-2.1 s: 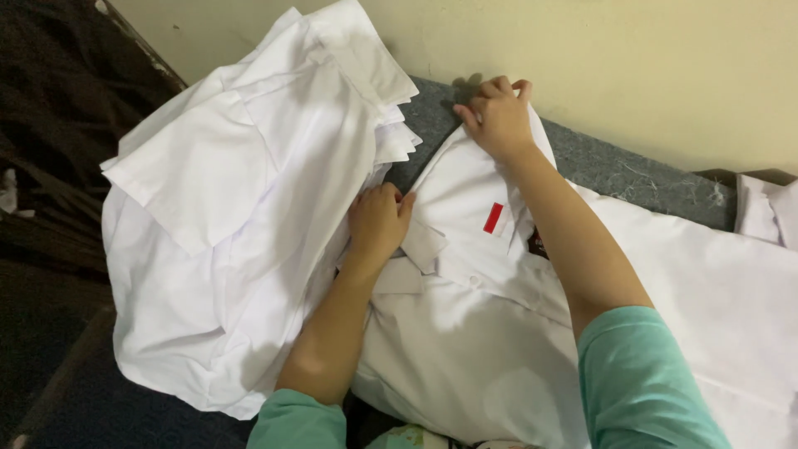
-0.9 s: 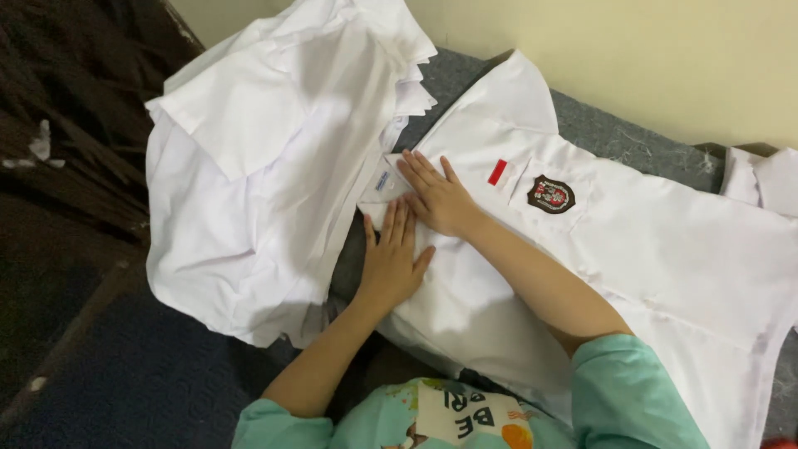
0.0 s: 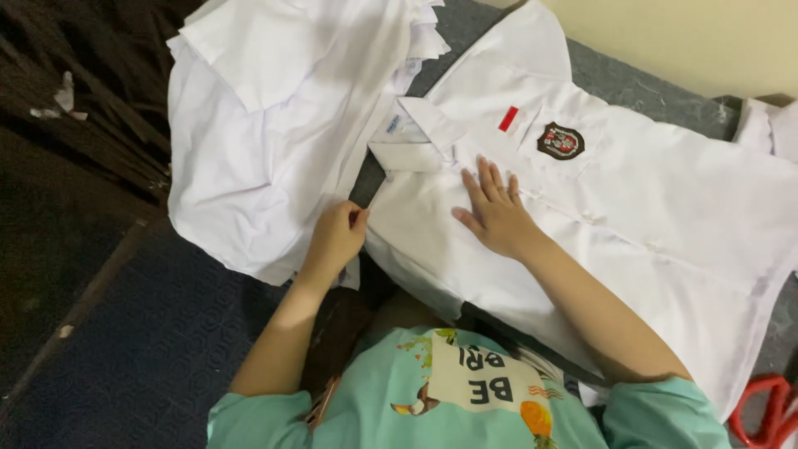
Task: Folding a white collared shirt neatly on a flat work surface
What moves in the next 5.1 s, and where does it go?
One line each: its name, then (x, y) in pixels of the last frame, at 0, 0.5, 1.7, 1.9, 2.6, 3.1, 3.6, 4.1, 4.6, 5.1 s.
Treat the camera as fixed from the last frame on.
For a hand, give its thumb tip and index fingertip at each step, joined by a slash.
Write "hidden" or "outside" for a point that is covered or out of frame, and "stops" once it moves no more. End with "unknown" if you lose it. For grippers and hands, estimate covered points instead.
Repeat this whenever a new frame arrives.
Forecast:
white collared shirt with badge: (574, 218) (560, 215) (568, 224) (564, 242) (549, 300) (657, 169) (636, 160) (637, 169) (617, 187) (597, 216)
left hand: (367, 212)/(362, 218) (364, 171)/(360, 174) (367, 193)/(364, 204) (353, 198)/(356, 204) (273, 252)/(274, 243) outside (432, 151)/(409, 143) (435, 134)/(434, 142) (415, 198)/(402, 211) (382, 215)/(378, 223)
right hand: (454, 214)/(465, 176) (639, 303)/(660, 266) (704, 424)/(688, 432) outside unknown

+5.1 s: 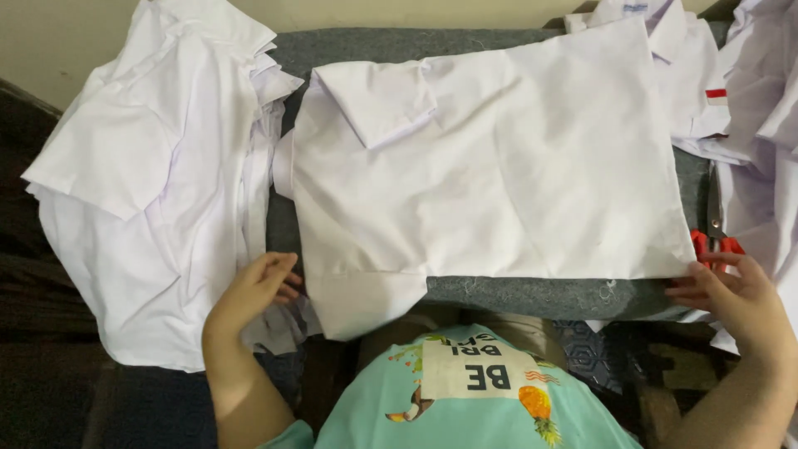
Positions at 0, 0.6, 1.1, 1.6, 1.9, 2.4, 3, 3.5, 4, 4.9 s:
white collared shirt with badge: (480, 168) (470, 171) (472, 172) (462, 183) (465, 183) (466, 174) (468, 169) (478, 175) stops
left hand: (293, 255)/(298, 264) (292, 224)/(291, 237) (344, 310)/(345, 292) (345, 322)/(354, 309) (356, 347)/(362, 326) (347, 352)/(348, 322) (313, 283)/(312, 280) (294, 279)/(297, 286) (391, 252)/(384, 222) (311, 227)/(293, 212)
right hand: (695, 263)/(698, 262) (679, 261)/(694, 248) (442, 333)/(431, 305) (431, 364)/(433, 317) (428, 336)/(437, 298) (424, 356)/(410, 337) (454, 327)/(447, 314) (589, 265)/(624, 240) (445, 309)/(455, 256) (465, 311)/(472, 265)

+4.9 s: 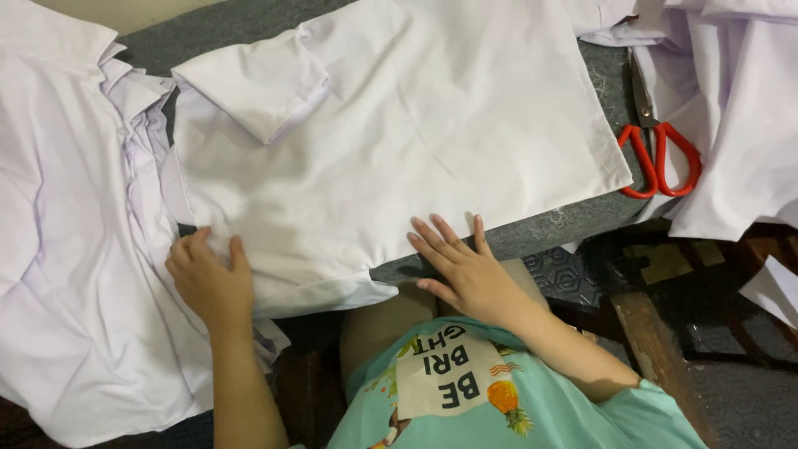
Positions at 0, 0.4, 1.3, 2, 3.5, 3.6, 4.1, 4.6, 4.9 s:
left hand: (238, 241)/(209, 230) (222, 243)/(202, 229) (206, 241)/(211, 227) (211, 243)/(216, 229) (212, 242)/(203, 232) (210, 241)/(190, 229) (208, 246)/(199, 218) (210, 248)/(193, 214) (205, 232)/(178, 204)
right hand: (419, 281)/(414, 230) (555, 200)/(587, 163) (568, 174)/(575, 176) (571, 182)/(573, 179) (476, 214)/(479, 213) (509, 200)/(511, 198) (616, 167)/(632, 166) (629, 181)/(641, 188) (617, 188)/(633, 188)

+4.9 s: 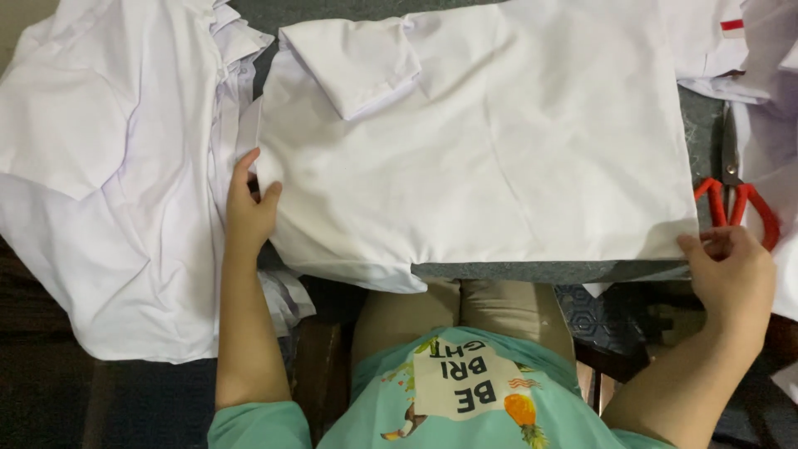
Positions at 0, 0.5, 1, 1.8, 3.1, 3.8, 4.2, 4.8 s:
white collared shirt with badge: (471, 140) (477, 142) (491, 136) (476, 146) (471, 140) (472, 151) (467, 151) (468, 138)
left hand: (275, 184)/(256, 152) (343, 90)/(318, 128) outside outside/(298, 1) outside/(293, 19) (299, 0)/(299, 8) outside (464, 63)/(450, 24)
right hand: (687, 236)/(703, 240) (676, 159)/(683, 166) (639, 32)/(641, 48) outside outside (439, 20)/(443, 17) outside (561, 23)/(557, 21)

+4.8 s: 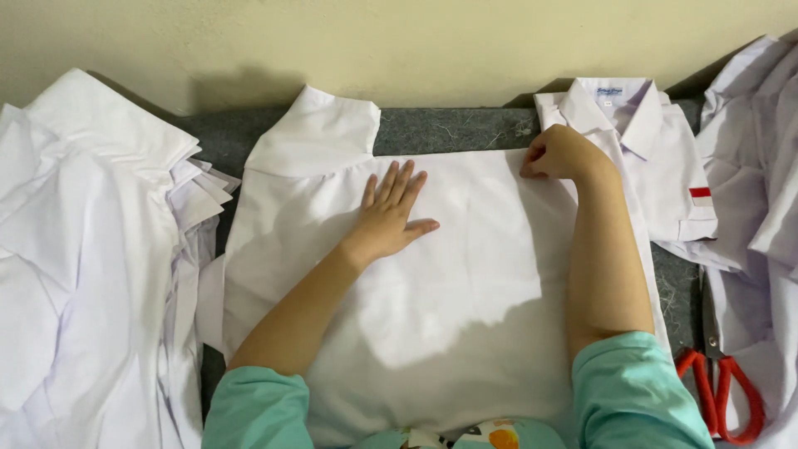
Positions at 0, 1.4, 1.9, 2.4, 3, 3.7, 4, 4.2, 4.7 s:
left hand: (436, 224)/(422, 177) (391, 166)/(389, 159) (390, 165)/(389, 163) (390, 166)/(389, 160) (390, 165)/(389, 161) (390, 165)/(389, 160) (391, 162)/(385, 149) (334, 132)/(311, 107) (266, 133)/(263, 143)
right hand: (531, 173)/(527, 166) (403, 142)/(407, 144) (401, 162)/(402, 156) (407, 140)/(405, 143) (405, 145)/(402, 148) (414, 129)/(411, 130) (420, 122)/(417, 117) (398, 137)/(414, 141) (396, 145)/(398, 144)

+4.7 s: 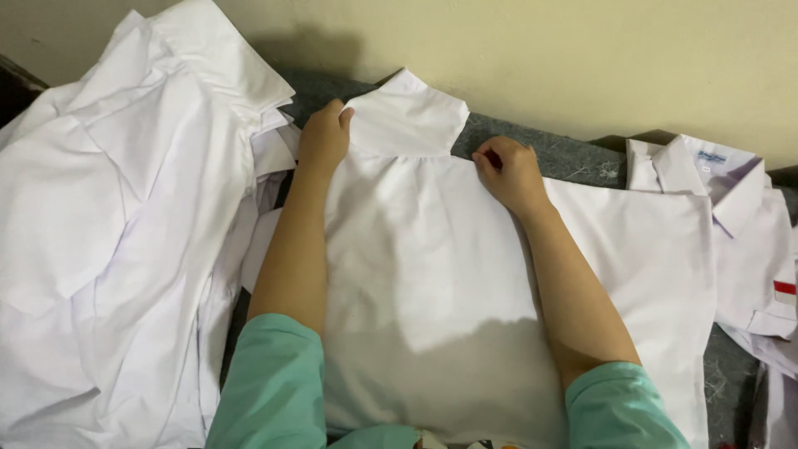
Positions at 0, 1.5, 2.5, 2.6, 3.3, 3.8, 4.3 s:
white collared shirt with badge: (486, 306) (491, 334) (492, 333) (492, 335) (487, 316) (484, 329) (478, 333)
left hand: (351, 109)/(344, 118) (423, 329)/(399, 275) (342, 315)/(309, 272) (341, 317)/(309, 275) (344, 325)/(315, 290) (316, 323)/(315, 293) (318, 318)/(317, 317)
right hand: (476, 157)/(479, 157) (570, 351)/(604, 316) (658, 406)/(718, 385) (634, 398)/(674, 364) (609, 324)/(613, 327) (732, 392)/(720, 379) outside/(745, 443)

